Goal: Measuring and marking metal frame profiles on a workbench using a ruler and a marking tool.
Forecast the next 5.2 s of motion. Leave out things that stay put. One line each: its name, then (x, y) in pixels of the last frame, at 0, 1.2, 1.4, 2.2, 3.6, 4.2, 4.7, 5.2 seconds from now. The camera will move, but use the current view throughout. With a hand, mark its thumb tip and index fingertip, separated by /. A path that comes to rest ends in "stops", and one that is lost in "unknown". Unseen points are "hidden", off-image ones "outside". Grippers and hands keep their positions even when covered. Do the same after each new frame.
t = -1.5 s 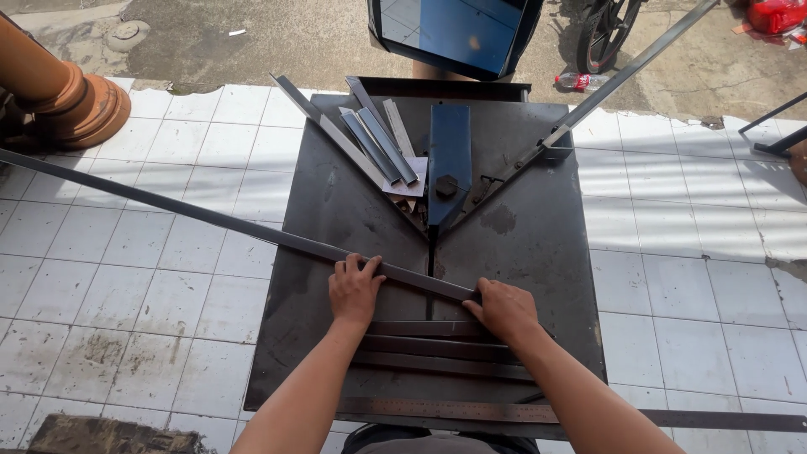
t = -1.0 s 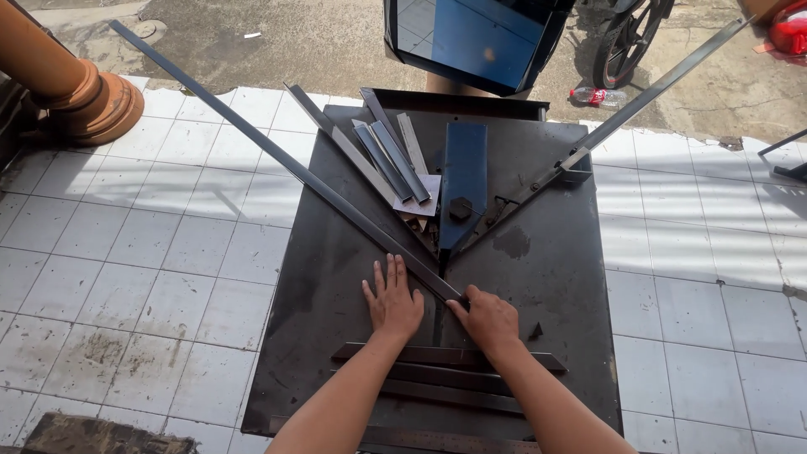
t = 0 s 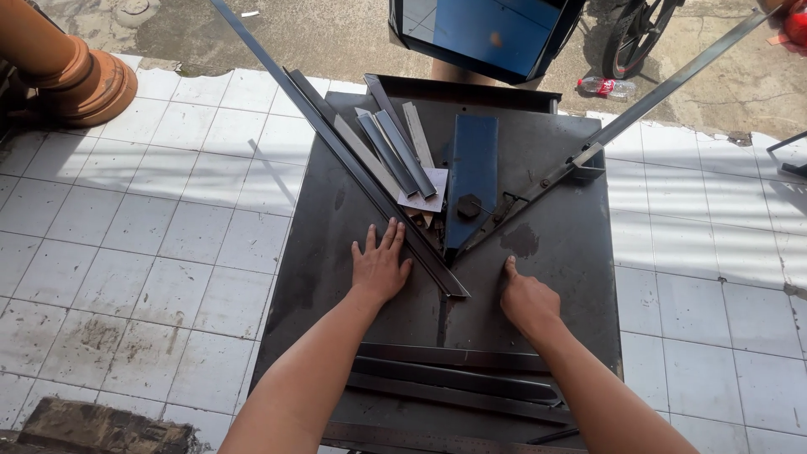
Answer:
long dark metal frame profile: (325, 141) (326, 124) (323, 134) (247, 201) stops
small triangular profile offcut: hidden (458, 279) (458, 279) (566, 289) (513, 230) (728, 248) hidden hidden
left hand: (409, 262)/(401, 226) (406, 249)/(406, 210) (401, 263)/(403, 223) (436, 325)/(438, 292) (493, 204)/(497, 216) (660, 258)/(655, 248) (651, 250)/(643, 249) (654, 241)/(664, 237)
right hand: (515, 291)/(514, 261) (507, 271)/(512, 242) (479, 280)/(496, 264) (567, 293)/(539, 306) (516, 228)/(492, 245) (702, 256)/(685, 255) (584, 230)/(571, 230) (670, 221)/(656, 214)

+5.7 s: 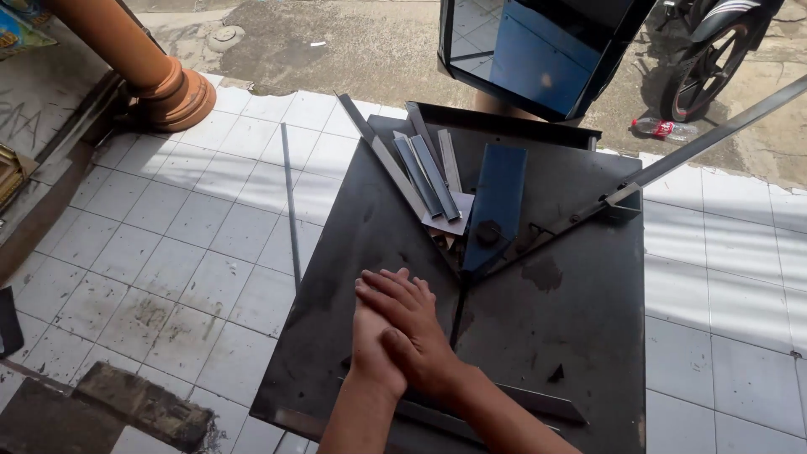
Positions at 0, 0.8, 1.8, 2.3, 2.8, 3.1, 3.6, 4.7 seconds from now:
long dark metal frame profile: (291, 214) (291, 214) (306, 263) (311, 259) (290, 241) (259, 236) (283, 246) (332, 366)
left hand: (366, 286)/(404, 264) (219, 336)/(226, 334) (305, 345)/(306, 342) (319, 343)/(311, 343) (278, 313)/(283, 320) (208, 287)/(219, 296) (255, 322)/(298, 324) (331, 406)/(326, 385)
right hand: (383, 327)/(356, 288) (267, 291)/(275, 286) unknown

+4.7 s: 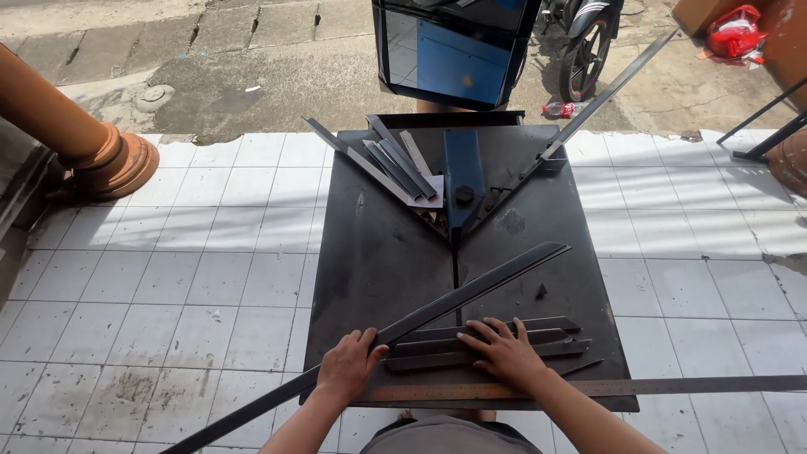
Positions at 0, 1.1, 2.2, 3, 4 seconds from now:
long dark metal frame profile: (359, 349) (426, 272) (444, 261) (426, 274) (415, 272)
left hand: (385, 347)/(374, 338) (439, 284)/(434, 266) (438, 288)/(435, 275) (436, 287)/(434, 272) (438, 267)/(436, 265)
right hand: (476, 363)/(459, 333) (497, 235)/(501, 213) (504, 213)/(514, 196) (499, 210)/(516, 192) (487, 212)/(504, 195)

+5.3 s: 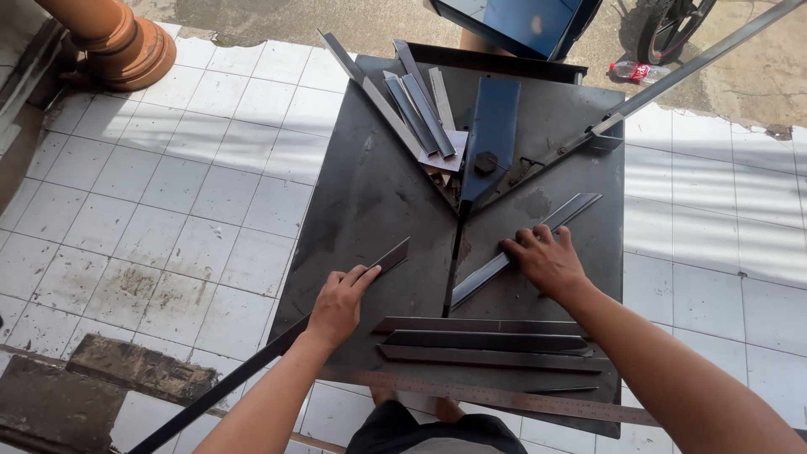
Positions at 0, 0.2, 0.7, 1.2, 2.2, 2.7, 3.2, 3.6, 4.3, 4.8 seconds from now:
long dark metal frame profile: (267, 353) (257, 366) (248, 376) (236, 359) (224, 293) (410, 255) (451, 258) (439, 268) stops
short mitred dark frame piece: (523, 250) (508, 268) (483, 320) (485, 301) (488, 306) (488, 306) (488, 306) (491, 307) (455, 327) (455, 327)
short mitred dark frame piece: (479, 325) (479, 325) (479, 325) (479, 325) (479, 325) (479, 325) (479, 325) (495, 314) (438, 317) (438, 317)
short mitred dark frame piece: (485, 340) (485, 340) (485, 340) (485, 340) (485, 340) (485, 340) (485, 340) (488, 340) (456, 339) (456, 339)
short mitred dark frame piece: (492, 359) (492, 359) (492, 359) (492, 359) (492, 359) (492, 359) (492, 359) (489, 357) (456, 351) (456, 351)
long steel ruler: (555, 406) (555, 406) (555, 406) (555, 406) (555, 406) (555, 406) (555, 406) (555, 406) (545, 406) (512, 399)
left hand: (354, 293)/(376, 270) (350, 299)/(373, 273) (346, 318)/(370, 293) (338, 299)/(363, 273) (393, 282)/(429, 273) (344, 261)/(356, 241) (388, 259)/(402, 240) (449, 371)/(469, 303) (397, 399)/(408, 378) (354, 379)/(360, 368)
right hand: (522, 260)/(510, 246) (504, 275)/(497, 263) (474, 330)/(468, 318) (456, 312)/(471, 309) (464, 268)/(457, 271) (687, 287)/(667, 291) (625, 259)/(633, 256) (490, 363)/(473, 298) (453, 411)/(447, 388) (477, 407)/(469, 388)

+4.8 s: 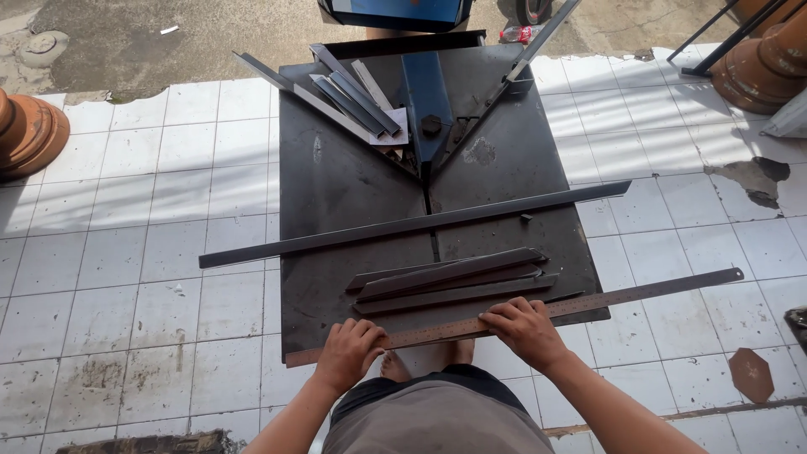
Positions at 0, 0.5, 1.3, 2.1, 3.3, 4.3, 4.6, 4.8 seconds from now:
short mitred dark frame piece: (449, 274) (449, 274) (450, 266) (446, 257) stops
long steel ruler: (520, 318) (472, 312) stops
thin black marking tool: (564, 298) (564, 298) (538, 229) (459, 171) hidden hidden (455, 28) outside
left hand: (379, 349)/(381, 336) (388, 336)/(393, 325) (391, 266)/(391, 247) (400, 247)/(385, 226) (453, 96)/(421, 72) (443, 42)/(426, 32) (434, 28)/(416, 24) (434, 21)/(416, 21)
right hand: (494, 330)/(482, 316) (494, 297)/(489, 289) (536, 246)/(536, 238) (457, 183)/(458, 181) (388, 41)/(389, 34) (454, 66)/(464, 71) (451, 15)/(460, 21) outside

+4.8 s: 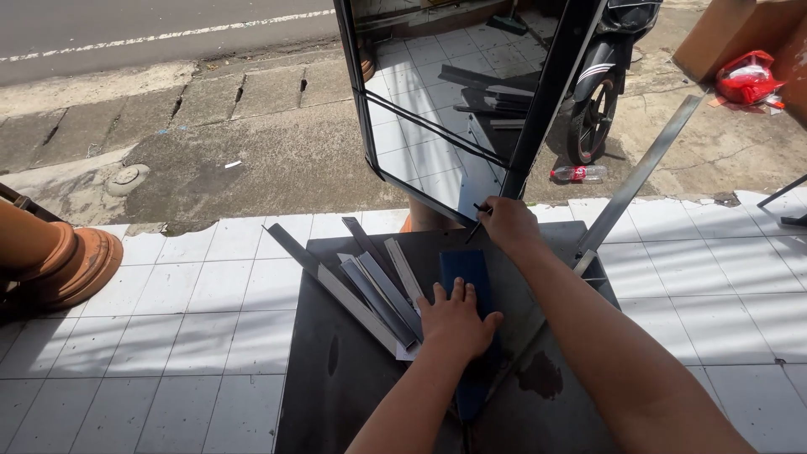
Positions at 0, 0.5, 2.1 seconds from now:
thin black marking tool: (477, 227) (447, 223) hidden
left hand: (497, 312)/(470, 288) (496, 314)/(465, 287) outside/(490, 436)
right hand: (482, 213)/(482, 209) (449, 212)/(450, 207) outside

